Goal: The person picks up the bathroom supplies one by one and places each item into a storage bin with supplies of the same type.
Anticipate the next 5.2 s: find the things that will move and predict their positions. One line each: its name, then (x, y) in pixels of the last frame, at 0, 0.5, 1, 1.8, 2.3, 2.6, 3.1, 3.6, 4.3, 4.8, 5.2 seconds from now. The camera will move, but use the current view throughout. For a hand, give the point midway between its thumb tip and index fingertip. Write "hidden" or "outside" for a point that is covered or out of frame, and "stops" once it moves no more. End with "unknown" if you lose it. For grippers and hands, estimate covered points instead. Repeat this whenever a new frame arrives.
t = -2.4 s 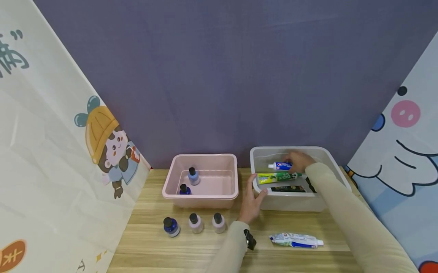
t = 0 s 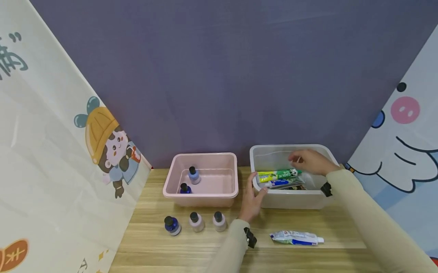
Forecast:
right hand: (293, 164) (301, 180) (303, 211) (298, 244) (300, 242) (298, 241) (297, 242) (297, 242) (299, 244) stops

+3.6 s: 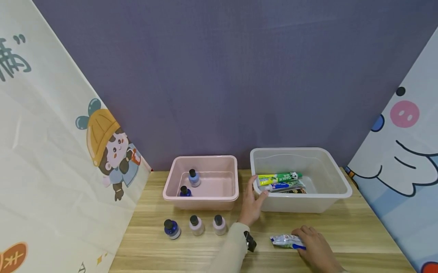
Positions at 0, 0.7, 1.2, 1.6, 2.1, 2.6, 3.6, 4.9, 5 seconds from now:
white, blue and green toothpaste tube: (296, 242) (296, 243) (296, 243) (297, 243) (297, 235) (298, 224) (298, 214) (302, 199) (302, 198)
right hand: (298, 246) (299, 248) (302, 249) (302, 248) (304, 241) (302, 226) (302, 215) (307, 201) (307, 199)

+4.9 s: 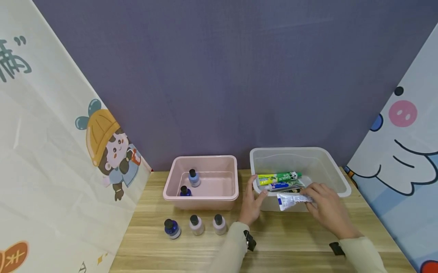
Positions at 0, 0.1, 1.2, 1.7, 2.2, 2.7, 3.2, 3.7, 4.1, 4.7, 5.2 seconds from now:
white, blue and green toothpaste tube: (301, 198) (301, 197) (300, 184) (299, 179) (297, 174) (295, 169) (291, 165) (288, 165) (286, 165) (284, 166) (283, 168)
right hand: (307, 200) (307, 198) (304, 184) (303, 179) (302, 173) (299, 168) (297, 165) (293, 164) (292, 165) (290, 167) (290, 169)

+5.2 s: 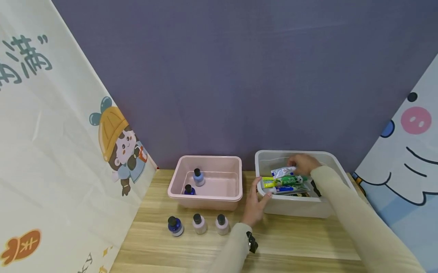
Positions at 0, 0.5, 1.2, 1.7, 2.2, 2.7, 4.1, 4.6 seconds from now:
white, blue and green toothpaste tube: (288, 171) (287, 173) (295, 182) stops
left hand: (269, 186) (268, 185) (269, 186) (268, 186) (268, 185) (264, 187) (226, 226) (191, 218)
right hand: (295, 172) (294, 175) (293, 170) (297, 167) (294, 172) (293, 183) (248, 204) (239, 194)

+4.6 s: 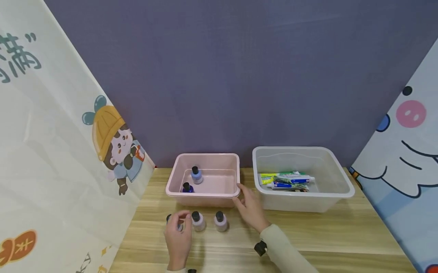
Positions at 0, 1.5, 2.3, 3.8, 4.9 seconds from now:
large dark blue bottle with black cap: (173, 223) (174, 224) (173, 223) (172, 218) (175, 205)
left hand: (189, 216) (170, 223) (173, 225) (173, 218) (176, 206)
right hand: (237, 191) (236, 183) (236, 183) unknown

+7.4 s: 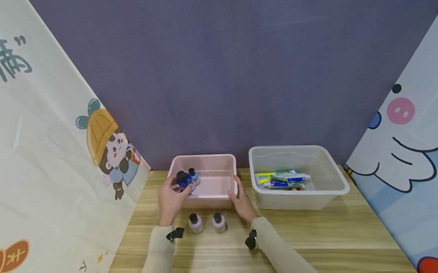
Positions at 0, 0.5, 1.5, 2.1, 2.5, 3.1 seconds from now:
large dark blue bottle with black cap: (185, 181) (189, 177) (190, 170) (193, 167) (195, 165) (199, 166)
left hand: (187, 183) (190, 178) (191, 171) (195, 167) (198, 164) (201, 166)

